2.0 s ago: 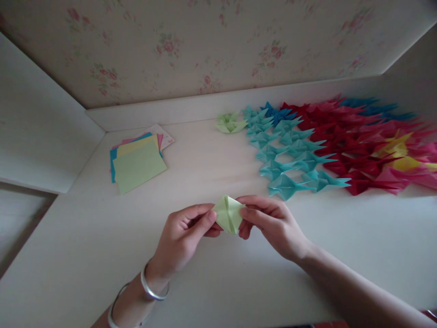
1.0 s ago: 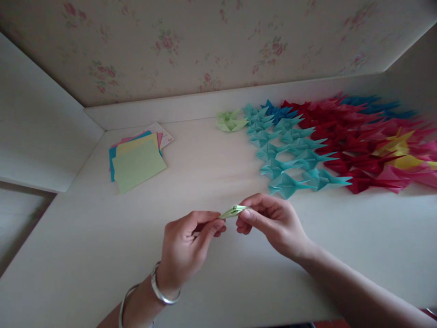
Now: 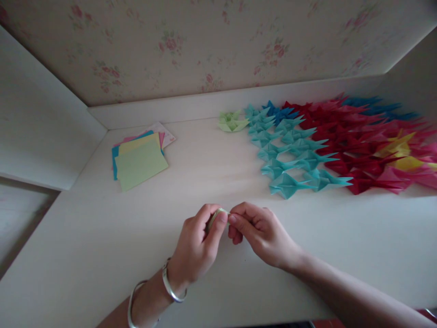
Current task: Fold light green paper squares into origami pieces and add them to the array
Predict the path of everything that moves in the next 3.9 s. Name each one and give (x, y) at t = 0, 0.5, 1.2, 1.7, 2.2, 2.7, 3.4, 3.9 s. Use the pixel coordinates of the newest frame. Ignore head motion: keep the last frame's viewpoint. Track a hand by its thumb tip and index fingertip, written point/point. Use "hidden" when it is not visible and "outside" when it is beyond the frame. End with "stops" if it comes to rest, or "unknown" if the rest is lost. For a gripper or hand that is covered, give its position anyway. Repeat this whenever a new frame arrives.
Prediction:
light green origami piece: (223, 215) (226, 223) (228, 214) (225, 214) (229, 215) (235, 206) (232, 219) (227, 211)
left hand: (224, 216)/(226, 221) (224, 215)/(225, 230) (227, 215)/(231, 227) (223, 218)/(226, 226) (222, 214)/(227, 225) (217, 213)/(222, 212) (222, 218)/(227, 222) (211, 212)/(218, 212)
right hand: (228, 217)/(228, 229) (224, 223)/(223, 236) (229, 209)/(230, 225) (227, 216)/(230, 231) (222, 223)/(225, 225) (232, 219)/(229, 197) (239, 216)/(224, 213) (239, 207)/(233, 209)

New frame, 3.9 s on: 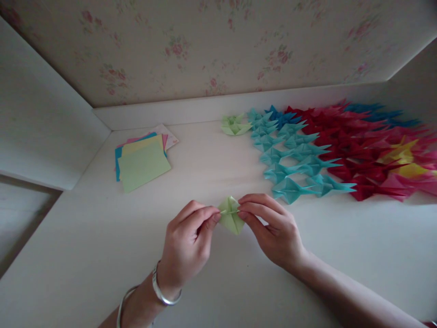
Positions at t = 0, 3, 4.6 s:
light green origami piece: (231, 215) hidden (238, 134)
right hand: (243, 211)/(236, 213) (230, 208)/(229, 217) (225, 215)/(225, 225)

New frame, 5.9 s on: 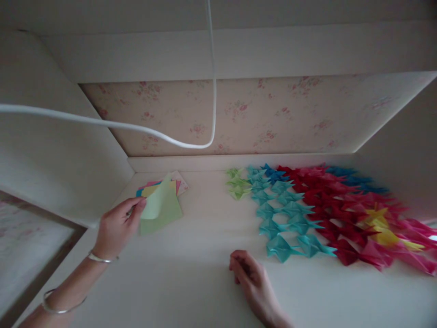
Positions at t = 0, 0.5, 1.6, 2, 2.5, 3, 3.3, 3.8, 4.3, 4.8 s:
light green paper square: (158, 199) (216, 251) (219, 264) (217, 266) (220, 266) (222, 275) (222, 275) (231, 278) (216, 272) (218, 273)
light green paper square: hidden hidden hidden hidden (220, 232) (153, 212) (155, 213) (159, 214) stops
left hand: (144, 204)/(144, 203) (185, 236)/(186, 236) (195, 267)/(203, 260) (196, 263)/(204, 254) (200, 251)/(204, 260) (137, 211)/(134, 223) (139, 210)/(131, 204) (202, 265)/(214, 248) (195, 270)/(201, 252) (193, 268)/(199, 257)
right hand: (231, 259)/(228, 263) (237, 260)/(231, 242) (243, 246)/(241, 240) (243, 250)/(244, 243) (244, 250)/(243, 252) (241, 254)/(241, 238) (242, 256)/(235, 253) (249, 247)/(245, 246) (249, 269)/(240, 252) (241, 275)/(236, 267)

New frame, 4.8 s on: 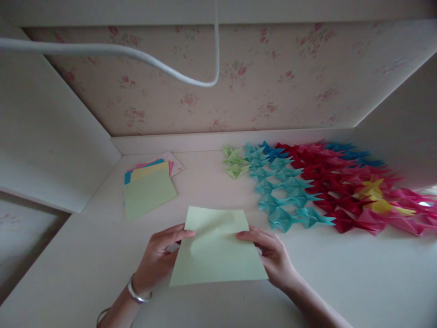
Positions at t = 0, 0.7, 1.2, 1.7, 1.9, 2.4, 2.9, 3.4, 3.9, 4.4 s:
light green paper square: (217, 247) (221, 231) (217, 256) (213, 259) (219, 252) (222, 257) (222, 259) (221, 258) (220, 260) (222, 263)
left hand: (190, 245)/(196, 233) (193, 256)/(197, 237) (210, 251)/(215, 239) (211, 245)/(217, 252) (215, 244)/(219, 247) (217, 245)/(221, 235) (217, 243)/(222, 233) (216, 241)/(221, 232) (217, 243)/(223, 235) (217, 246)/(224, 237)
right hand: (241, 247)/(235, 240) (246, 233)/(245, 247) (237, 242)/(231, 241) (239, 241)/(240, 251) (237, 238)/(239, 232) (238, 231)/(237, 233) (238, 228)/(233, 231) (236, 228)/(230, 222) stops

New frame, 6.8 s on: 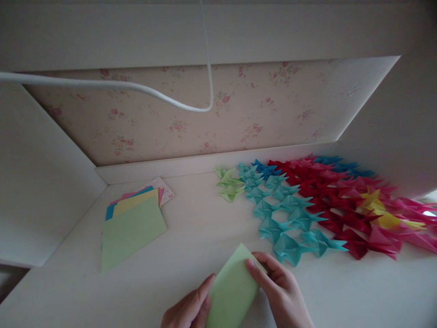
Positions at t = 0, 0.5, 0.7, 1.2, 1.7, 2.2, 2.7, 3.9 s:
light green paper square: (232, 290) (228, 289) (230, 290) (227, 296) (237, 307) (236, 311) (231, 305) (233, 292)
right hand: (248, 260)/(243, 267) (248, 256)/(241, 269) (250, 257)/(239, 269) (240, 271)/(233, 263) (235, 278)/(227, 285) (250, 256)/(239, 269) (253, 259)/(240, 282) (250, 266)/(235, 271)

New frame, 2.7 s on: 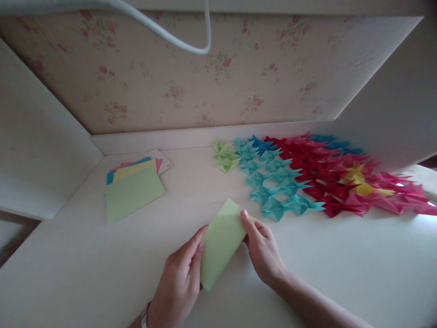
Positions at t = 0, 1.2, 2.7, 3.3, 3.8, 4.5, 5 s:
light green paper square: (222, 242) (223, 234) (231, 239) (224, 230) stops
left hand: (202, 246)/(209, 227) (202, 243)/(208, 223) (215, 255)/(223, 236) (208, 243)/(215, 238) (206, 242)/(213, 239) (204, 244)/(208, 223) (204, 242)/(207, 221)
right hand: (242, 210)/(230, 228) (239, 215)/(226, 221) (251, 207)/(244, 213) (234, 219)/(232, 237) (232, 223)/(233, 243) (234, 221)/(231, 239) (231, 225)/(228, 245)

